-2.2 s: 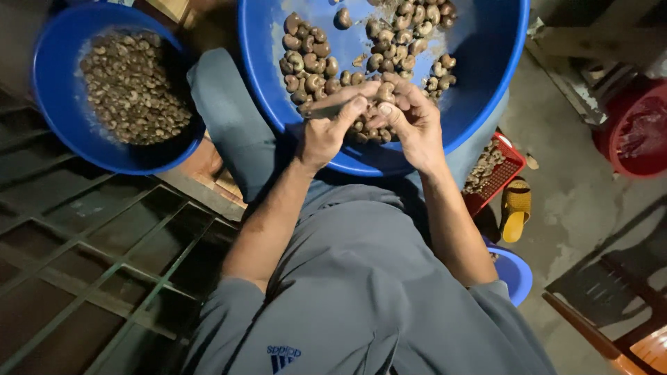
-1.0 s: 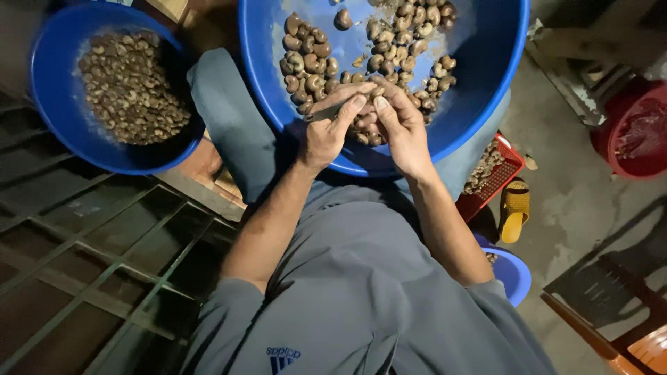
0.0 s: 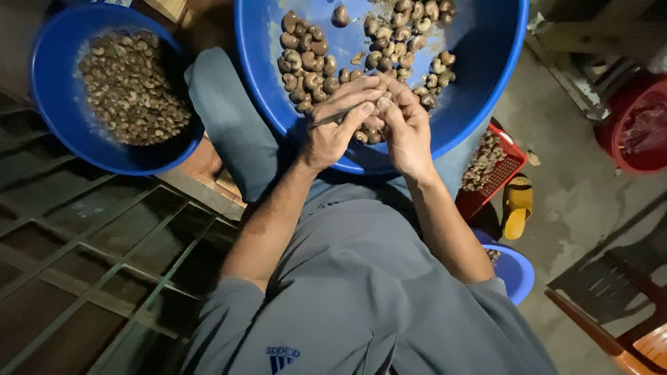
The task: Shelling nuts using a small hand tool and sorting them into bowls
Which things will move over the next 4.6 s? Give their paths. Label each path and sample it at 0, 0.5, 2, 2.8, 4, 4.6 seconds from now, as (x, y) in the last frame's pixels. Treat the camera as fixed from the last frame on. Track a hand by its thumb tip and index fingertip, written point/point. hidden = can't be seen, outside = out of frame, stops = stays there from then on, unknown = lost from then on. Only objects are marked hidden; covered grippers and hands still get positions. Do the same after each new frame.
right hand: (386, 101)/(382, 76) (564, 181)/(567, 183) (405, 115)/(408, 88) (379, 105)/(379, 76) (374, 109)/(375, 88) (383, 99)/(374, 87)

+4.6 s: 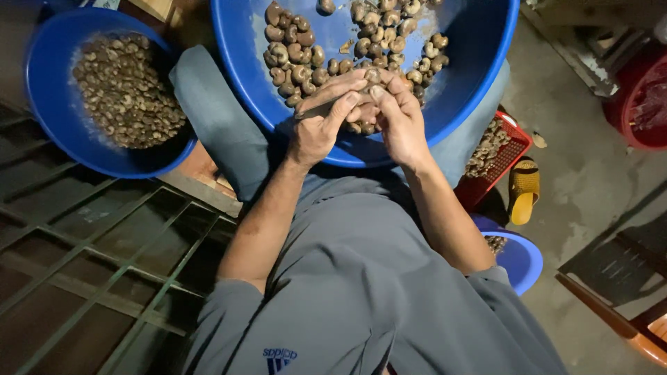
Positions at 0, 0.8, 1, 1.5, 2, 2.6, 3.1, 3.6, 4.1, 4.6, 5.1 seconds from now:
right hand: (375, 89)/(365, 76) (549, 132)/(547, 130) (561, 205)/(556, 215) (509, 229)/(514, 234) (392, 84)/(399, 58) (373, 82)/(371, 78) (370, 95)/(367, 69) (365, 98)/(365, 71) (361, 96)/(365, 73) (360, 99)/(370, 79) (359, 97)/(368, 79)

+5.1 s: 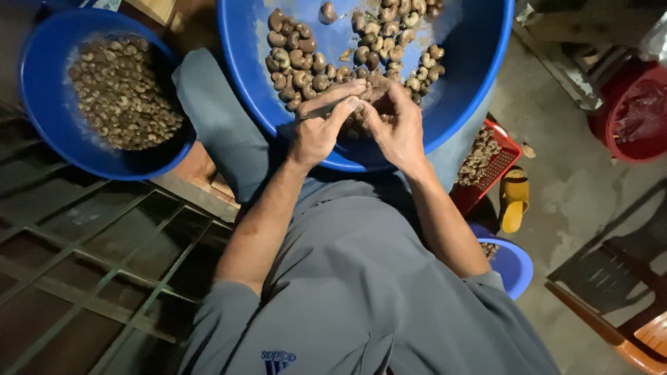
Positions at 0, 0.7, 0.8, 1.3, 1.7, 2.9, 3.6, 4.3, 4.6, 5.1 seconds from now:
right hand: (360, 101)/(370, 84) (367, 98)/(363, 74) (372, 96)/(367, 76) (581, 168)/(588, 167) (485, 258)/(495, 262) (395, 68)/(399, 53) (365, 94)/(367, 87) (365, 97)/(372, 83) (364, 96)/(372, 84) (367, 94)/(377, 83)

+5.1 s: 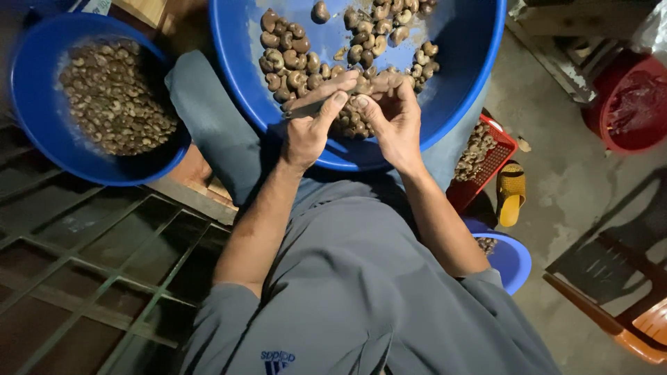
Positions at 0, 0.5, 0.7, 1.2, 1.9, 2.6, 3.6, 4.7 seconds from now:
left hand: (344, 93)/(355, 83) (345, 94)/(354, 82) (344, 94)/(353, 80) (347, 96)/(355, 83) (348, 96)/(358, 85) (341, 98)/(350, 85) (328, 92)/(337, 76) (344, 101)/(353, 88)
right hand: (361, 96)/(371, 85) (359, 97)/(365, 92) (360, 99)/(366, 91) (366, 97)/(362, 80) (545, 224)/(542, 228) (526, 137)/(534, 123) (355, 85)/(361, 56) (357, 96)/(362, 86)

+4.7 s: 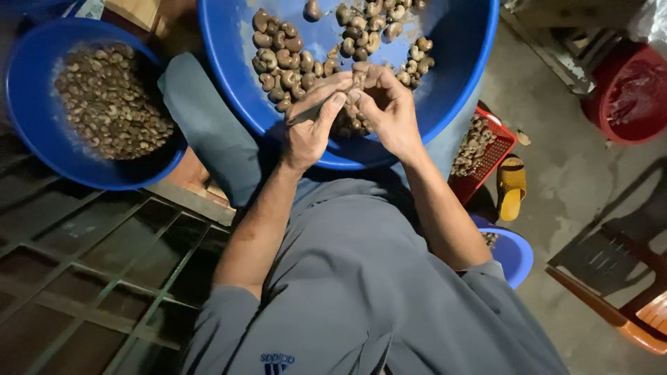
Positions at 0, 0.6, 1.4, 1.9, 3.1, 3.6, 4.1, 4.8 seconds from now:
brown cashew nut: (357, 81) (361, 83) (360, 83) (359, 83) (359, 85) (369, 89) (366, 86) hidden
left hand: (339, 96)/(348, 83) (344, 100)/(355, 86) (340, 98)/(349, 83) (338, 94)/(347, 81) (342, 97)/(352, 87) (348, 102)/(359, 91) (348, 105)/(359, 93) (343, 94)/(350, 81)
right hand: (353, 92)/(357, 81) (368, 90)/(354, 73) (367, 90)/(356, 77) (368, 91)/(358, 78) (362, 95)/(364, 67) (369, 96)/(358, 78) (374, 97)/(358, 72) (509, 121)/(504, 109)

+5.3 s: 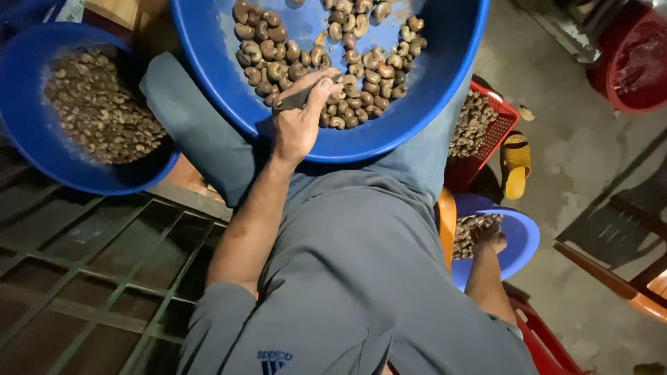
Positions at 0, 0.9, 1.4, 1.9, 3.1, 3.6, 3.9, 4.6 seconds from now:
brown cashew nut: hidden hidden (337, 49) (341, 76) (349, 84) (345, 83) (346, 76) (347, 85)
left hand: (325, 85)/(334, 73) (313, 80)/(325, 67) (309, 81)/(323, 66) (330, 93)/(341, 80) stops
right hand: (497, 244)/(496, 228) (354, 55)/(350, 22) (335, 57)/(333, 54) (342, 86)/(354, 86) (343, 95)/(357, 92) (341, 94)/(357, 86) (347, 89)/(344, 63) (338, 92)/(345, 89)

